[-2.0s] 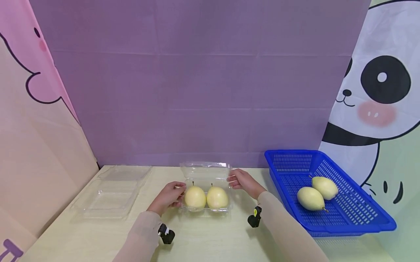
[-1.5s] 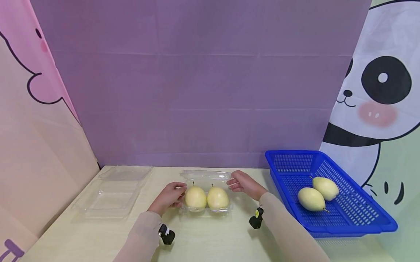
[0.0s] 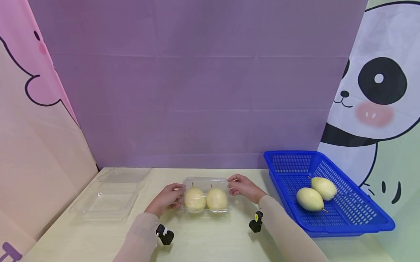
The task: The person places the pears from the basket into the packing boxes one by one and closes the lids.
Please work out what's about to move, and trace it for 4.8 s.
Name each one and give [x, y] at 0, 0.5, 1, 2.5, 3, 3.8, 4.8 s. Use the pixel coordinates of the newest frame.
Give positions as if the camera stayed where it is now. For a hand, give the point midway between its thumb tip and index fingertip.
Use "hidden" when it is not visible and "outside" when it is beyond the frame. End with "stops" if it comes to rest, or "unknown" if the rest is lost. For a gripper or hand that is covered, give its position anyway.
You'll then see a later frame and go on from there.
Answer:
left hand: [180, 186] [180, 187] [177, 187] [178, 199] stops
right hand: [222, 182] [222, 183] [222, 182] [222, 182] [225, 182] [228, 196] [222, 208]

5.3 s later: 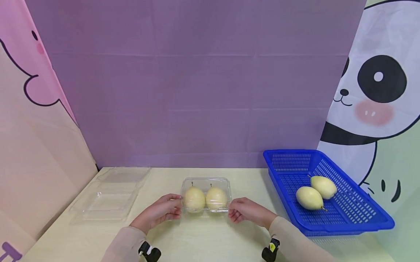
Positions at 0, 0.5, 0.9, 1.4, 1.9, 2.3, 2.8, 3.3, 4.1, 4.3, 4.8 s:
left hand: [178, 199] [178, 200] [178, 200] [178, 200] [178, 199] [177, 193] [183, 188] [188, 194] stops
right hand: [222, 208] [222, 208] [222, 208] [222, 208] [222, 208] [222, 208] [222, 208] [222, 208] [224, 191] [218, 189] [211, 193]

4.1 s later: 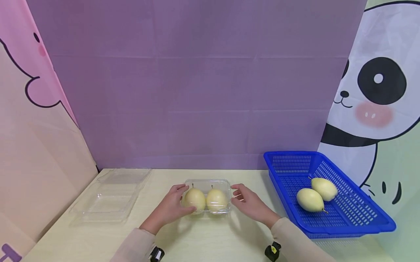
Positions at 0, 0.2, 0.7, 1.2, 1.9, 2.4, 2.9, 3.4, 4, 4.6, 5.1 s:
clear plastic clamshell box with two pears: [207, 197] [207, 197] [206, 197] [206, 198] [208, 197] [217, 196] [225, 192] [229, 191] [233, 187] [237, 183] [238, 180]
left hand: [188, 196] [188, 196] [187, 196] [187, 196] [188, 195] [198, 193] [206, 191] [210, 189] [215, 184] [219, 180] [221, 178]
right hand: [224, 192] [218, 191] [212, 195] [212, 198] [214, 198] [224, 197] [230, 195] [235, 193] [237, 189] [239, 184] [240, 180]

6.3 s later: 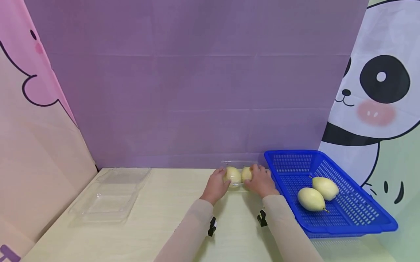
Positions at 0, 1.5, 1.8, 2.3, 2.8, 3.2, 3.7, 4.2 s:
left hand: [222, 173] [219, 176] [216, 178] [207, 178] [191, 175] [176, 174] [159, 173] [137, 170]
right hand: [242, 174] [239, 176] [235, 176] [226, 178] [214, 178] [206, 180] [197, 183] [188, 184]

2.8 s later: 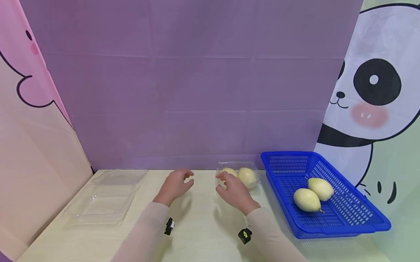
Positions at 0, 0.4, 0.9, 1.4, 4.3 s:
left hand: [188, 177] [173, 175] [155, 174] [133, 172] unknown
right hand: [211, 179] [203, 181] [194, 184] [185, 185] [159, 199]

